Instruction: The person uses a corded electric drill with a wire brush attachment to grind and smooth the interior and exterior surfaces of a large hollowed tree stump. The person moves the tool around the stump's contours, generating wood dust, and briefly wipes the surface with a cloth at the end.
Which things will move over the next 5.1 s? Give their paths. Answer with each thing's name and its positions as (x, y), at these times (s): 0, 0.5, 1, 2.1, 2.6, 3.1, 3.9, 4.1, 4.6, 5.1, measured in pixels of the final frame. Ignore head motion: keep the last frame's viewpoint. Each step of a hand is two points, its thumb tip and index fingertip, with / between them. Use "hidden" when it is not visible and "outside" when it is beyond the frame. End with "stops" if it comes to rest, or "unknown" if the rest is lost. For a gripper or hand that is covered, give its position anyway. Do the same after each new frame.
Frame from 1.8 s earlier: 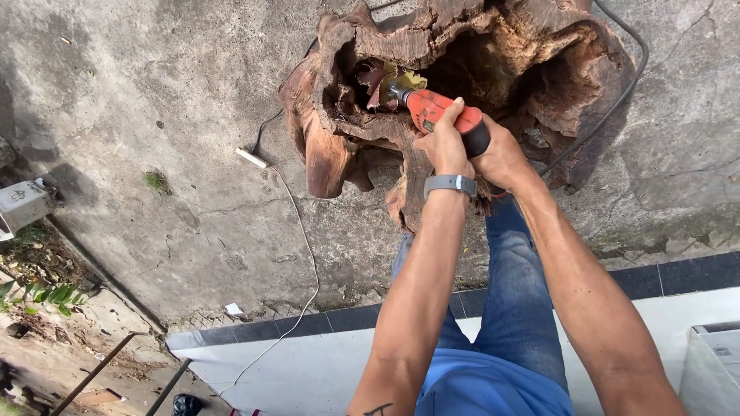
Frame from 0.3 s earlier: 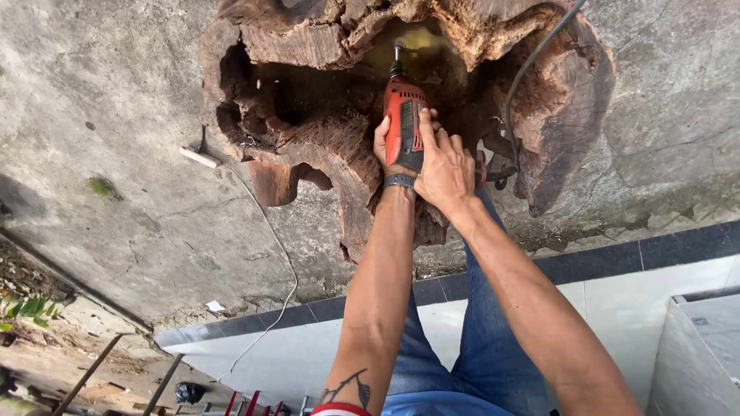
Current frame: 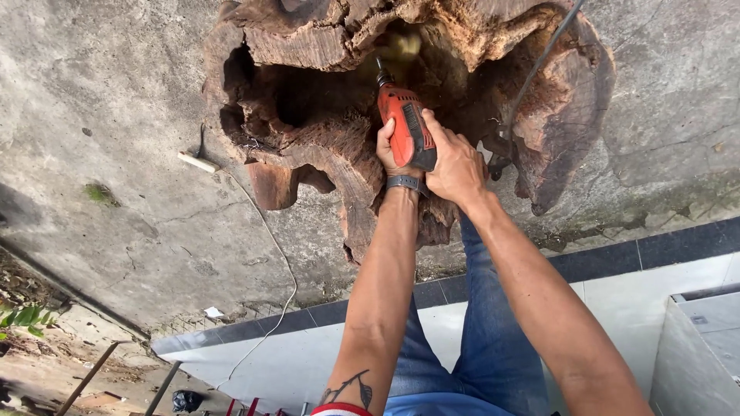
red corded drill with sanding attachment: (406, 125) (435, 123) (463, 125) (473, 128) (475, 138) (466, 136) (427, 120) (416, 116) (407, 103) (398, 101)
left hand: (391, 122)/(402, 107) (411, 93)/(418, 97) (454, 88)/(440, 94) (471, 89)/(452, 95) (475, 102)/(459, 105) (460, 98)/(445, 106) (406, 87)/(412, 88) (393, 80)/(426, 86) (377, 72)/(423, 67) (372, 75)/(414, 59)
right hand: (432, 171)/(424, 111) (441, 175)/(447, 118) (451, 162)/(464, 150) (459, 165)/(467, 163) (463, 180)/(471, 178) (459, 175)/(470, 169) (446, 160)/(453, 139) (434, 162)/(444, 126) (429, 156)/(438, 104) (420, 151)/(424, 98)

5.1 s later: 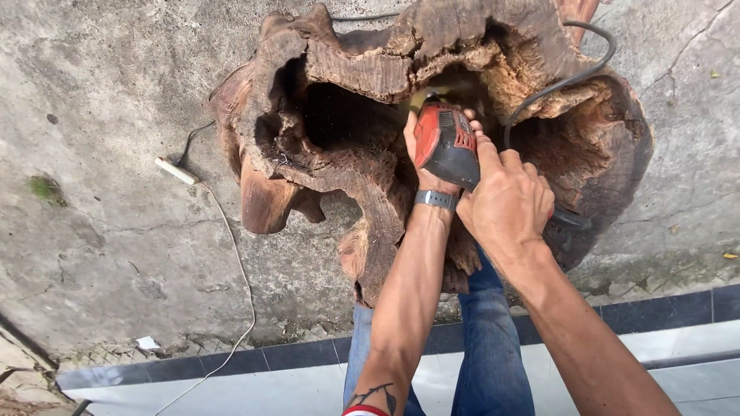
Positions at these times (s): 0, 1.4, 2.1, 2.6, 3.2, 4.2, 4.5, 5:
red corded drill with sanding attachment: (444, 141) (515, 195) (600, 209) (714, 194) (675, 191) (625, 201) (628, 212) (625, 220)
left hand: (412, 112)/(461, 104) (490, 140)/(494, 154) (615, 160)/(540, 170) outside/(618, 135) (708, 129)/(577, 147) (634, 148)/(548, 166) (632, 156)/(555, 170) (630, 169)/(557, 178)
right hand: (470, 193)/(481, 141) (502, 282)/(528, 229) (569, 266)/(579, 250) (644, 275)/(659, 232) (640, 259)/(644, 228) (606, 259)/(606, 240) (605, 266)/(608, 249) (602, 277)/(608, 256)

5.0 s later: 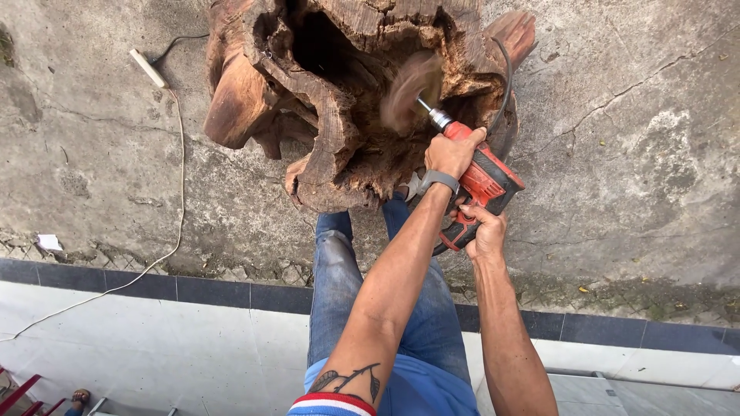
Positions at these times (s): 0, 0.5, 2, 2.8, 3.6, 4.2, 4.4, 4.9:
red corded drill with sanding attachment: (481, 173) (479, 165) outside outside (513, 296) (407, 213) (413, 200) (412, 191)
left hand: (488, 133)/(454, 142) (486, 125)/(452, 135) outside/(293, 389) (507, 411)/(507, 361) (545, 343)/(505, 313) (443, 247)/(426, 234) (439, 239)/(413, 222) (431, 238)/(416, 228)
right hand: (458, 208)/(466, 196) (454, 201)/(465, 191) outside outside (512, 286)/(502, 259) (388, 205)/(406, 186) (412, 199)/(418, 180) (403, 230)/(422, 176)

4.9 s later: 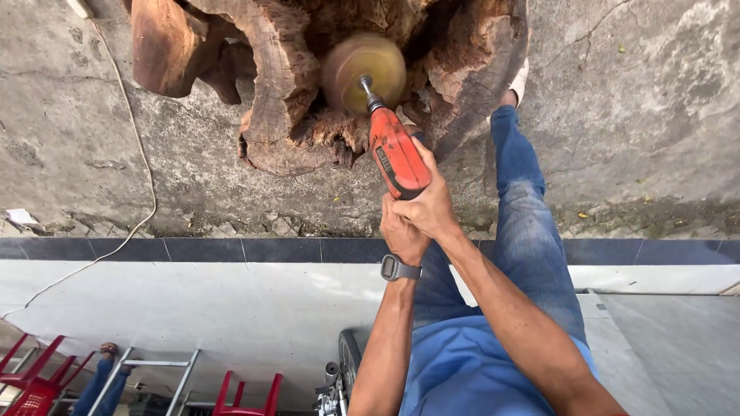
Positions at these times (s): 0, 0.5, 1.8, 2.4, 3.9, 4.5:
red corded drill with sanding attachment: (397, 154) (390, 129) (385, 120) (386, 121) (424, 143) (404, 146)
left hand: (422, 205)/(405, 195) (416, 185)/(397, 176) (420, 168)/(402, 164) (423, 164)/(405, 162) (425, 123)/(417, 117) (417, 131)/(411, 119)
right hand: (389, 204)/(407, 136) (381, 176)/(400, 115) (384, 167)/(392, 104) (386, 170)/(386, 105) (410, 203)/(441, 132) (443, 202)/(401, 153)

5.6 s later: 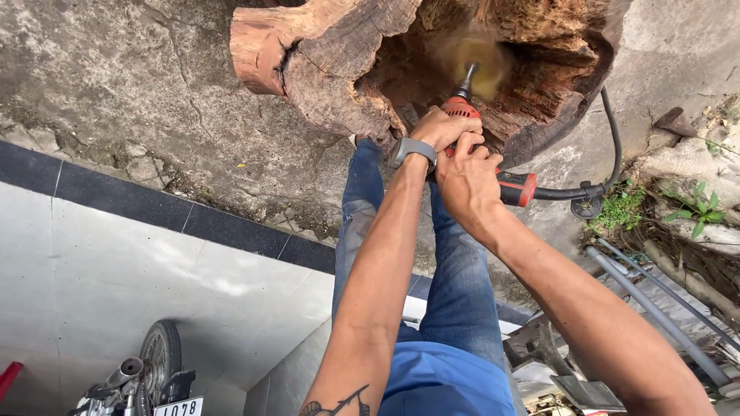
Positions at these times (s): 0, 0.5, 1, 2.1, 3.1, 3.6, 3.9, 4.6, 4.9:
red corded drill with sanding attachment: (459, 129) (461, 131) (461, 129) (459, 134) (453, 159) (460, 161) (457, 159) (466, 140) (479, 148)
left hand: (491, 127)/(444, 118) (488, 130)/(453, 122) (477, 120)/(455, 120) (490, 147)/(449, 126) (482, 188)/(443, 142) (487, 199)/(450, 144) (485, 185)/(437, 130) (500, 146)/(449, 119) (519, 158)/(458, 131)
right hand: (452, 167)/(451, 158) (451, 173)/(450, 158) (453, 177)/(452, 159) (448, 184)/(449, 165) (433, 209)/(441, 187) (435, 216)/(440, 192) (438, 214)/(440, 189) (459, 194)/(454, 170) (476, 210)/(465, 181)

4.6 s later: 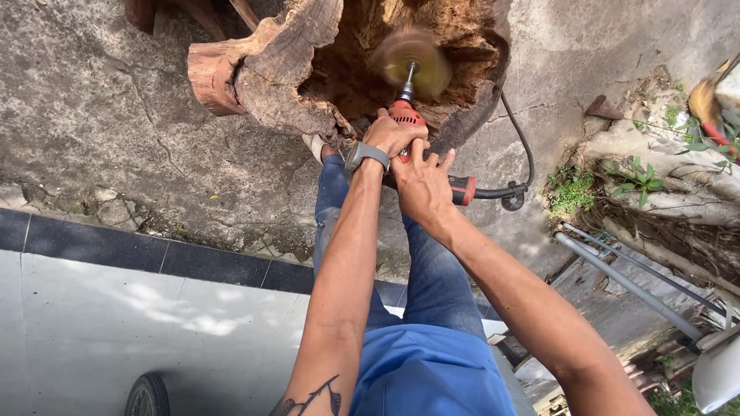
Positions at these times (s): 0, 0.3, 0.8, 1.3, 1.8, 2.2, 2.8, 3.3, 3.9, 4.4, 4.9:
red corded drill with sanding attachment: (406, 132) (416, 135) (443, 151) (437, 166) (427, 166) (423, 158) (422, 133) (413, 118) (406, 113) (401, 106) (402, 102)
left hand: (434, 132)/(391, 119) (446, 136)/(397, 125) (480, 155)/(423, 136) (468, 177)/(419, 153) (457, 181)/(413, 154) (455, 174)/(407, 147) (452, 142)/(400, 124) (450, 126)/(406, 122) (443, 111)/(402, 120) (434, 104)/(399, 116) (426, 95)/(402, 106)
right hand: (408, 179)/(400, 158) (424, 190)/(410, 166) (454, 213)/(436, 183) (440, 225)/(423, 195) (426, 230)/(415, 199) (422, 237)/(415, 192) (427, 212)/(412, 159) (417, 181)/(404, 139) (409, 177)/(392, 132) (405, 156)/(388, 128) (382, 124)/(388, 120)

